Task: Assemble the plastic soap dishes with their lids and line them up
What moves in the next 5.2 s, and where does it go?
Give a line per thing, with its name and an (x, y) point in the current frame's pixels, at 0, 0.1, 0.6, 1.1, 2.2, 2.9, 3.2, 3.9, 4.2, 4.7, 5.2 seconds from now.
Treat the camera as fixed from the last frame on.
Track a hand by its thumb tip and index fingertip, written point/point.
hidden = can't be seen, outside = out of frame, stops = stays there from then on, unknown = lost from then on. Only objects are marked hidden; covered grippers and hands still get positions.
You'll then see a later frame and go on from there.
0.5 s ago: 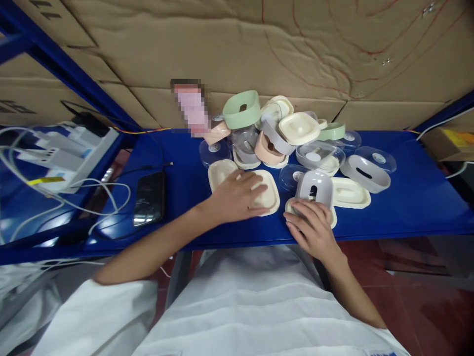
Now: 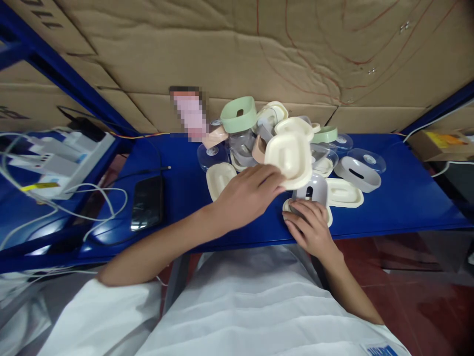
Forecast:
green soap dish insert: (238, 114) (238, 114) (238, 114) (238, 114) (238, 114) (238, 114) (238, 114) (238, 114) (238, 114) (238, 114) (214, 136)
cream soap dish tray: (289, 160) (300, 134) (298, 129) stops
cream soap dish tray: (307, 214) (307, 214) (299, 214) (259, 229) hidden hidden hidden hidden hidden hidden hidden
grey soap dish insert: (310, 194) (310, 194) (311, 189) (272, 210) (245, 220) (238, 225) (189, 231) (180, 191) (161, 184) stops
clear lid with sticker: (290, 179) (290, 179) (290, 179) (290, 179) (277, 193) (237, 222) (186, 229) (177, 188) (159, 181) stops
cream soap dish tray: (221, 180) (221, 180) (221, 180) (221, 180) (221, 180) (221, 180) (221, 180) (244, 202) (241, 201) (234, 213) (233, 218)
clear lid with sticker: (213, 154) (213, 154) (213, 154) (213, 154) (213, 154) (213, 154) (213, 154) (213, 154) (213, 154) (211, 155) (212, 178)
left hand: (283, 187)/(281, 185) (290, 160)/(292, 157) (288, 229)/(296, 220) (245, 242)/(246, 229) (243, 241)/(243, 216) (242, 244)/(240, 213) (193, 248)/(178, 224) (203, 205)/(175, 186) (241, 232)/(245, 217) (233, 229)/(234, 225) (232, 233)/(232, 231)
right hand: (289, 221)/(284, 215) (288, 221)/(284, 216) (305, 213)/(304, 205) (297, 231)/(287, 224) (290, 211)/(288, 191) (260, 249)/(249, 227) (254, 215)/(238, 200) (274, 214)/(261, 210) (272, 201)/(253, 196) (228, 179)/(211, 170) (222, 174)/(216, 158)

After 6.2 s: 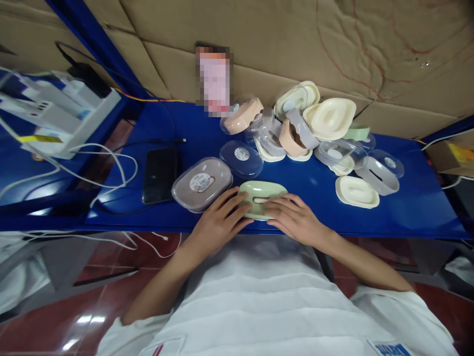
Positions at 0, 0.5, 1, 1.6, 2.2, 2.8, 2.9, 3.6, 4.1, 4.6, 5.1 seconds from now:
green soap dish insert: (262, 200) (250, 198) (252, 206) (257, 204) (239, 214) (204, 198) (205, 190) (215, 166) stops
clear lid with sticker: (241, 158) (241, 158) (244, 156) (263, 194) (238, 211) (202, 195) (202, 187) (214, 161) stops
pink soap dish insert: (244, 116) (244, 116) (244, 116) (244, 116) (244, 116) (244, 116) (244, 116) (254, 147) (253, 142) stops
clear lid with sticker: hidden hidden hidden hidden (261, 127) (250, 113) (256, 121) (295, 194) (298, 184) (291, 185) (291, 185)
cream soap dish tray: (357, 192) (357, 192) (357, 192) (357, 192) (357, 192) (357, 192) (357, 192) (357, 192) (357, 192) (326, 215) (272, 220)
left hand: (249, 219)/(255, 206) (235, 216)/(240, 208) (237, 222)/(238, 213) (249, 224)/(242, 188) (229, 233)/(225, 205) (217, 217)/(192, 205) (221, 207)/(194, 194) (257, 193)/(254, 163) (261, 182)/(264, 162) (281, 234)/(295, 218) (257, 237)/(260, 225)
right hand: (268, 222)/(262, 215) (275, 184)/(254, 171) (267, 182)/(247, 169) (271, 218)/(260, 197) (259, 178)/(240, 165) (262, 130)/(243, 121) (269, 139)/(250, 131) (303, 200)/(285, 201) (310, 196)/(308, 173) (319, 234)/(313, 221) (272, 156)/(258, 150)

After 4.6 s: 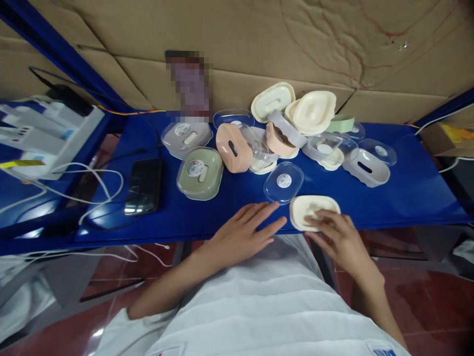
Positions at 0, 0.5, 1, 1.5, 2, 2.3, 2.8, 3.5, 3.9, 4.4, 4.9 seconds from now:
pink soap dish insert: (233, 147) (233, 147) (233, 147) (231, 148) (252, 208) (239, 208) (241, 209) (246, 210) (241, 209) (216, 190) (205, 190)
clear lid with sticker: (284, 183) (284, 183) (284, 183) (284, 183) (284, 183) (284, 183) (278, 183) (244, 207) (239, 206) (214, 187) (202, 186)
cream soap dish tray: (315, 213) (257, 223) (238, 222) (231, 217) (223, 220) (235, 229) hidden hidden hidden hidden hidden
left hand: (270, 236)/(283, 218) (246, 241)/(248, 228) (233, 238)/(236, 227) (224, 233)/(227, 225) (225, 232)/(224, 207) (229, 232)/(229, 215) (227, 228)/(231, 220) (237, 231)/(227, 198) (235, 227)/(223, 201) (224, 207)/(200, 195) (221, 221)/(230, 214)
right hand: (311, 232)/(303, 219) (252, 158)/(238, 153) (203, 98)/(197, 92) (232, 173)/(229, 160) (278, 227)/(266, 219) (257, 235)/(248, 217) (282, 205)/(277, 181) (254, 230)/(247, 208) (259, 223)/(248, 202) (266, 204)/(248, 188) (256, 176)/(253, 153)

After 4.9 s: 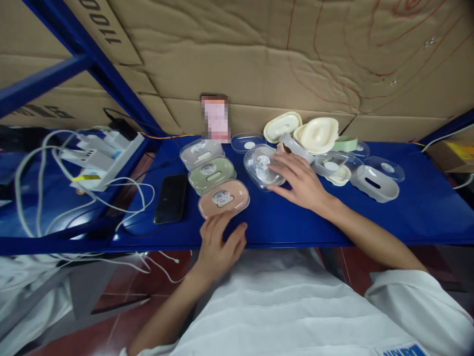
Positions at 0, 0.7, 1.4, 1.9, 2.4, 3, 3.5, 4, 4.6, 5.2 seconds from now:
cream soap dish tray: (320, 134) (320, 134) (320, 134) (306, 140) (318, 233) (316, 219) (325, 231) (194, 255) (261, 235) hidden
clear lid with sticker: (264, 164) (270, 223) (270, 218) (269, 218) (269, 224) (275, 207) stops
pink soap dish insert: (287, 158) (287, 156) (311, 198) (310, 197) (310, 197) (310, 197) (323, 190) (270, 236) (280, 227) (247, 238)
left hand: (237, 231)/(246, 224) (262, 240)/(270, 226) (261, 234)/(268, 220) (260, 235)/(268, 221) (263, 240)/(267, 227) (294, 234)/(300, 234) (298, 264)/(311, 268) (207, 275)/(219, 270) (255, 253)/(258, 245) (241, 255)/(234, 247)
right hand: (270, 189)/(267, 170) (288, 167)/(286, 157) (336, 211)/(322, 205) (307, 162)/(299, 152) (345, 257)/(336, 248) (337, 221)/(327, 222) (334, 217)/(329, 204) (288, 263)/(283, 247) (301, 255)/(296, 243) (264, 262)/(257, 253)

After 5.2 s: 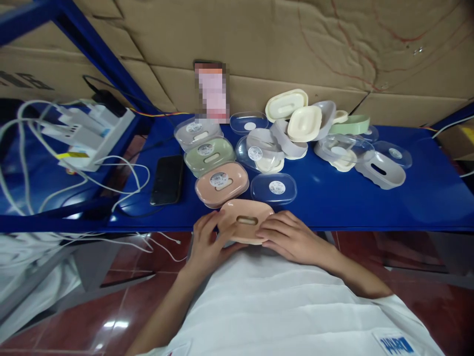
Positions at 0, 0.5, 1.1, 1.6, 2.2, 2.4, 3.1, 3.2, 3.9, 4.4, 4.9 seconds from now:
clear lid with sticker: (273, 188) (273, 188) (293, 193) (265, 212) (195, 136) (178, 114) (184, 116) stops
pink soap dish insert: (247, 221) (249, 221) (261, 218) (262, 214) (197, 144) (180, 121) (186, 123) stops
cream soap dish tray: (304, 124) (304, 124) (304, 124) (304, 124) (304, 124) (304, 124) (303, 122) (303, 120) (272, 206) (266, 210) hidden
grey soap dish insert: (288, 139) (288, 139) (288, 139) (288, 139) (288, 139) (288, 139) (288, 139) (288, 139) (286, 136) (289, 195) (267, 203)
left hand: (241, 237)/(233, 230) (239, 236)/(242, 230) (249, 235)/(252, 223) (256, 231)/(255, 207) (199, 167)/(166, 140) (190, 136)/(157, 116) (263, 217)/(269, 207) (262, 217)/(269, 207) (266, 225)/(277, 221) (254, 226)/(270, 216) (252, 221)/(262, 214)
right hand: (263, 244)/(256, 235) (268, 243)/(260, 239) (298, 212)/(296, 192) (275, 234)/(266, 220) (293, 223)/(293, 196) (288, 222)/(284, 198) (308, 137)/(304, 134) (312, 138)/(308, 132) (295, 160)/(294, 141) (309, 218)/(302, 207) (289, 224)/(275, 215)

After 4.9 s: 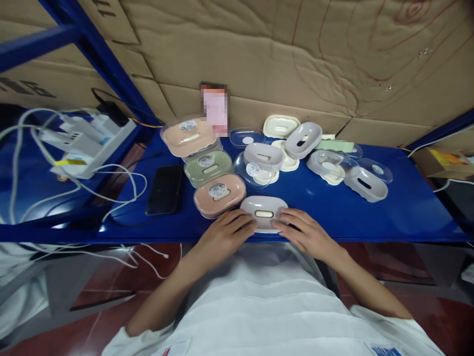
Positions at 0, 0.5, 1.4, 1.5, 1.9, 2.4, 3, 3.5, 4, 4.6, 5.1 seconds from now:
grey soap dish insert: (264, 214) (267, 213) (272, 216) (274, 217) (254, 195) (202, 160) stops
clear lid with sticker: (253, 169) (253, 167) (272, 212) (274, 213) (256, 192) (201, 152) stops
grey soap dish insert: (263, 156) (263, 156) (263, 156) (263, 156) (263, 156) (264, 156) (304, 194) (286, 195) (274, 208) (275, 208) (277, 210)
cream soap dish tray: (265, 175) (265, 175) (265, 175) (265, 175) (265, 175) (265, 175) (268, 178) (284, 213) hidden hidden hidden
clear lid with sticker: (331, 164) (331, 164) (331, 164) (331, 164) (331, 164) (331, 164) (331, 164) (331, 164) (331, 163) (310, 190) (277, 206)
left hand: (249, 232)/(258, 224) (254, 231)/(262, 224) (258, 231)/(263, 209) (259, 231)/(264, 210) (239, 214)/(234, 195) (200, 178)/(181, 155) (273, 217)/(279, 201) (266, 215)/(283, 203) (264, 227)/(274, 222) (264, 226)/(272, 218) (265, 227)/(268, 195)
right hand: (285, 235)/(271, 225) (264, 187)/(253, 170) (282, 238)/(272, 214) (283, 242)/(274, 215) (286, 226)/(295, 195) (278, 187)/(272, 170) (309, 213)/(309, 202) (295, 219)/(286, 206) (338, 177)/(338, 168) (313, 206)/(315, 186) (290, 228)/(282, 210)

